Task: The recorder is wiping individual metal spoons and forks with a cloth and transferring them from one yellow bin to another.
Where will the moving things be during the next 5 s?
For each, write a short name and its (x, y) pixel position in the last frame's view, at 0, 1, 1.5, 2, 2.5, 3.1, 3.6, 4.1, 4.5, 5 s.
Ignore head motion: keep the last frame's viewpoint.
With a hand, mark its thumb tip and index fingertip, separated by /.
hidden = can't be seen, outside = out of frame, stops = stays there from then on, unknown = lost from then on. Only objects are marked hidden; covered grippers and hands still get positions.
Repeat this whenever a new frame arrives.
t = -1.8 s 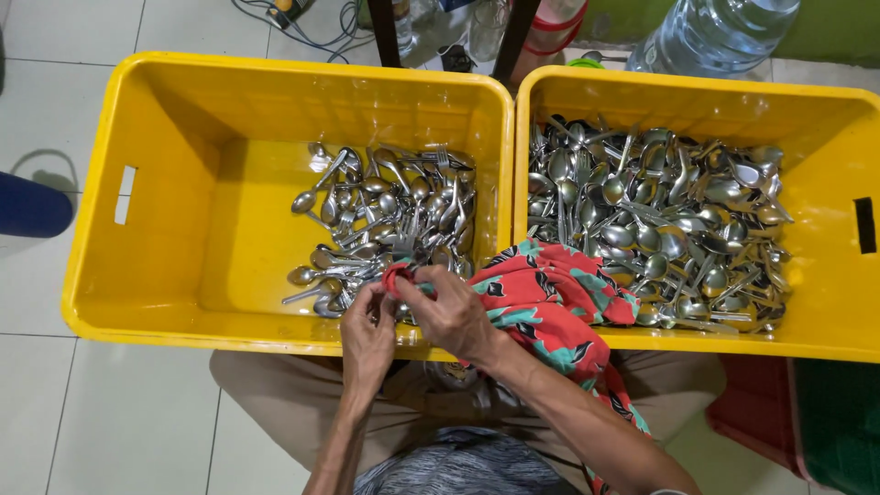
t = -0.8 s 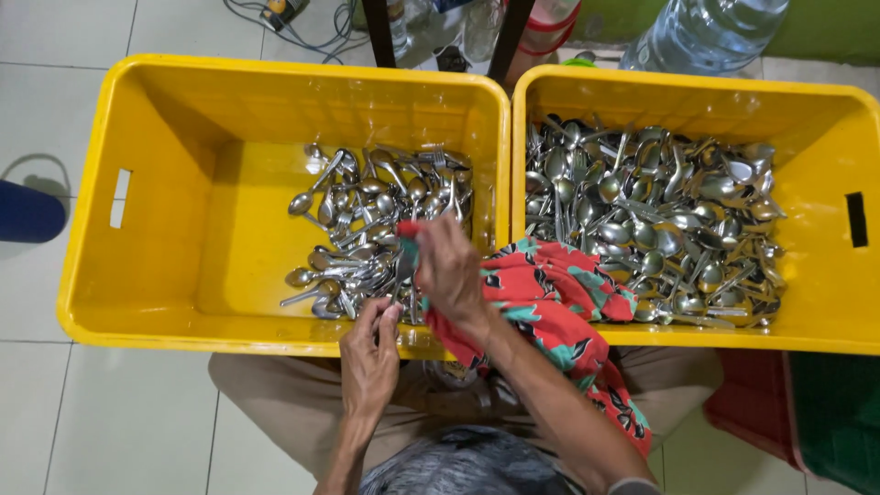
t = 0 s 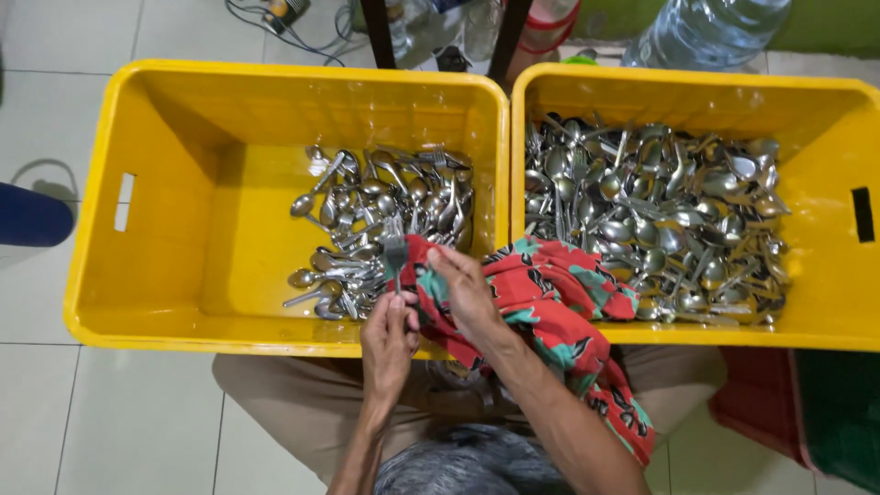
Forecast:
red floral cloth: (536, 305) (551, 321) (557, 317) (560, 312) (547, 318) (550, 321) (559, 317) (548, 320) stops
metal spoon: hidden hidden hidden hidden hidden hidden hidden hidden (379, 216) (295, 223)
left hand: (397, 302)/(417, 305) (378, 260)/(402, 254) (403, 298)/(416, 279) (393, 298)/(389, 274) (375, 276)/(375, 265) (411, 254)/(442, 240) (414, 284)/(414, 273) (410, 237)/(396, 245) (385, 233)/(385, 238) (293, 242)/(279, 245)
right hand: (431, 257)/(424, 248) (408, 320)/(409, 335) (413, 281)/(406, 273) (417, 271)/(415, 264) (423, 291)/(416, 295) (449, 280)/(440, 278) (529, 245)/(519, 246) (474, 272)/(475, 250) stops

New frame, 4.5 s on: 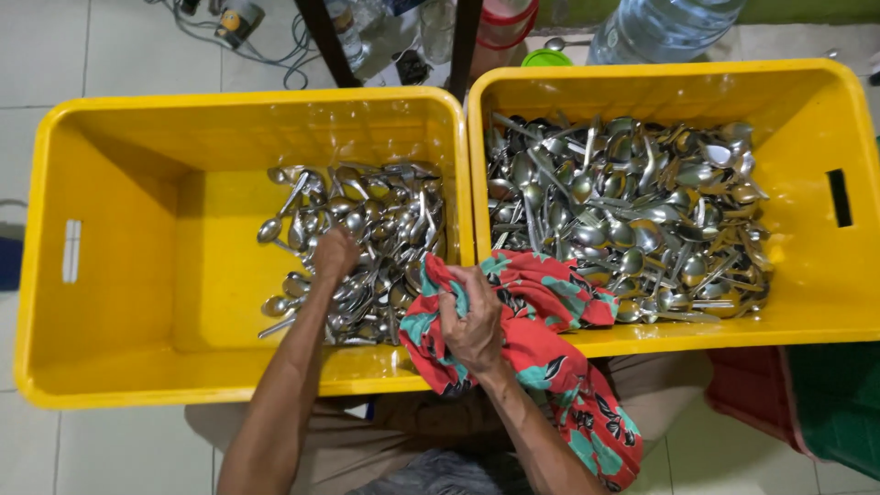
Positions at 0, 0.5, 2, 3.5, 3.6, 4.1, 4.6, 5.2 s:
red floral cloth: (523, 334) (524, 331) (505, 316) (496, 317) (504, 312) (509, 318) (516, 331) (483, 334)
metal spoon: (349, 228) (261, 244) (355, 281) (358, 286) (355, 289) (359, 269) (396, 266) (407, 255)
left hand: (357, 246)/(358, 250) (260, 265)/(247, 268) (347, 305)/(361, 309) (347, 309)/(362, 318) (347, 308)/(362, 318) (360, 299)/(373, 304) (401, 300)/(404, 286) (396, 305)/(419, 306)
right hand: (444, 289)/(442, 273) (446, 288)/(438, 273) (379, 258)/(378, 249) (360, 255)/(359, 260) (363, 264)/(358, 267) (404, 263)/(394, 275) (395, 287)/(402, 272) (418, 212)/(424, 224)

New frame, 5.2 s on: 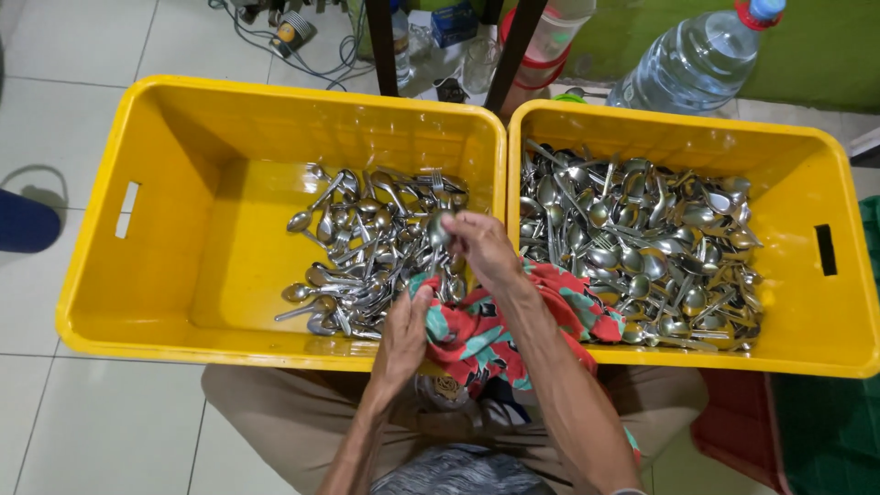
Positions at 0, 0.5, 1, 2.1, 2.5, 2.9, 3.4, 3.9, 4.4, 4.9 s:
red floral cloth: (502, 327) (486, 329) (520, 319) (495, 324) (526, 321) (543, 317) (544, 316) (540, 315) (541, 323) (532, 330)
metal spoon: (439, 247) (462, 261) (416, 316) (452, 283) (372, 270) (359, 264) (427, 295) (421, 296) (431, 300) (362, 294)
left hand: (425, 292)/(443, 297) (400, 292)/(406, 299) (400, 291)/(409, 298) (427, 296)/(429, 289) (399, 286)/(399, 286) (363, 279)/(384, 274) (420, 320)/(422, 290) (409, 316)/(421, 304) (413, 290)/(404, 288) (317, 252)/(346, 267)
right hand: (453, 209)/(457, 222) (458, 254)/(461, 253) (422, 389)/(418, 375) (451, 236)/(444, 240) (419, 329)/(407, 307) (453, 295)/(455, 293) (458, 255)/(453, 248) (427, 268)/(435, 265) (420, 297)/(427, 314) (407, 325)/(417, 349)

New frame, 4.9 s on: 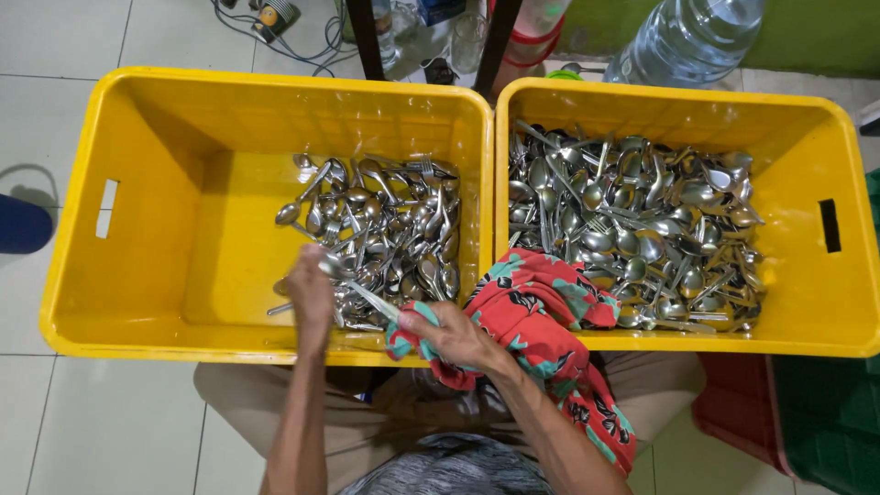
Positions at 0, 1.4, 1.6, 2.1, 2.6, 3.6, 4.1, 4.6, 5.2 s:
red floral cloth: (533, 323) (523, 330) (538, 322) (564, 337) (525, 294) (531, 302) (531, 304) (520, 296) (515, 300)
metal spoon: hidden hidden hidden hidden hidden (300, 217) (364, 238) (376, 232) (359, 233)
left hand: (314, 247)/(344, 261) (438, 292)/(435, 251) (548, 398)/(489, 266) (547, 361)/(551, 339) (520, 398)/(509, 378) (319, 237)/(308, 227) (357, 255)/(368, 268) (367, 262)/(379, 269) (352, 254)/(371, 259)
right hand: (406, 320)/(416, 344) (605, 361)/(558, 332) (578, 361)/(578, 361) (591, 401)/(559, 331) (497, 210)/(500, 211) (491, 215)/(483, 236) (405, 227)/(398, 197) (371, 239)/(365, 231) (417, 193)/(415, 186)

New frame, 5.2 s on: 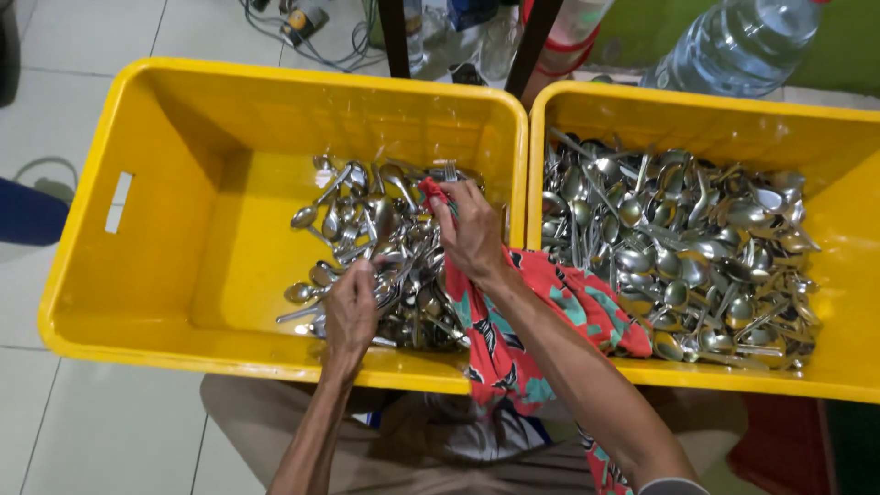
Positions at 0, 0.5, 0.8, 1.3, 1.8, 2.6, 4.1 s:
red floral cloth: (536, 316) (532, 314) (531, 316) (525, 314) (511, 309) (519, 308) (527, 319)
metal spoon: (374, 241) (393, 259) (396, 260) (394, 240) (401, 235) (405, 235) (373, 233)
left hand: (367, 263)/(385, 269) (384, 276)/(401, 281) (388, 275)/(403, 282) (384, 269)/(404, 274) (398, 264)/(414, 272) (399, 267)/(417, 274) (338, 188)/(365, 198)
right hand: (436, 201)/(433, 194) (406, 226)/(410, 226) (411, 224)/(413, 224) (444, 198)/(439, 210) (418, 226)/(425, 215) (456, 192)/(449, 196) (412, 263)/(412, 280)

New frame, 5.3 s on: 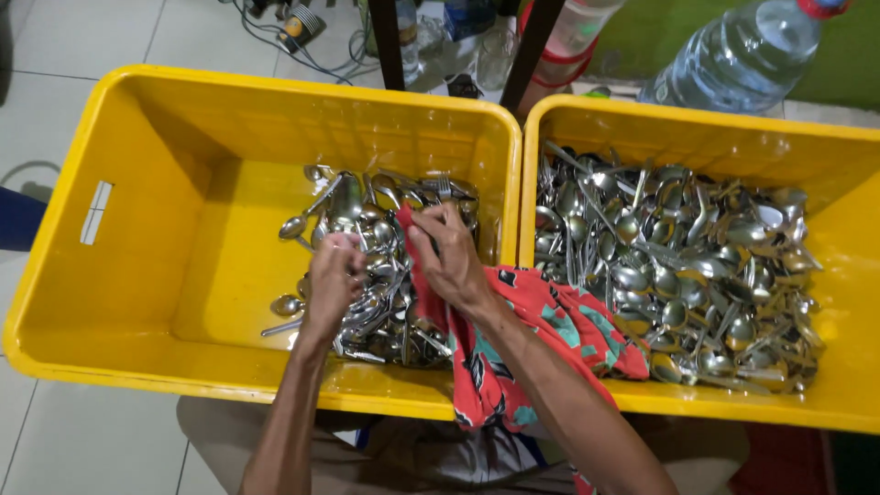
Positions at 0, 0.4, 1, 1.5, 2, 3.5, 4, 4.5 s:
metal spoon: (342, 220) (397, 260) (383, 251) (396, 268) (399, 290) (372, 245) (361, 228) (380, 245)
left hand: (342, 241)/(357, 240) (389, 268)/(410, 273) (376, 288)/(388, 279) (389, 286)/(395, 277) (361, 236)/(389, 222) (336, 207)/(357, 213) (363, 231)/(387, 236) (368, 253)/(394, 257)
right hand: (412, 231)/(404, 231) (404, 231)/(409, 235) (384, 248)/(378, 246) (397, 233)/(408, 214) (402, 250)/(394, 248) (396, 271)/(399, 280) (395, 255)/(396, 263) (410, 240)/(406, 230)

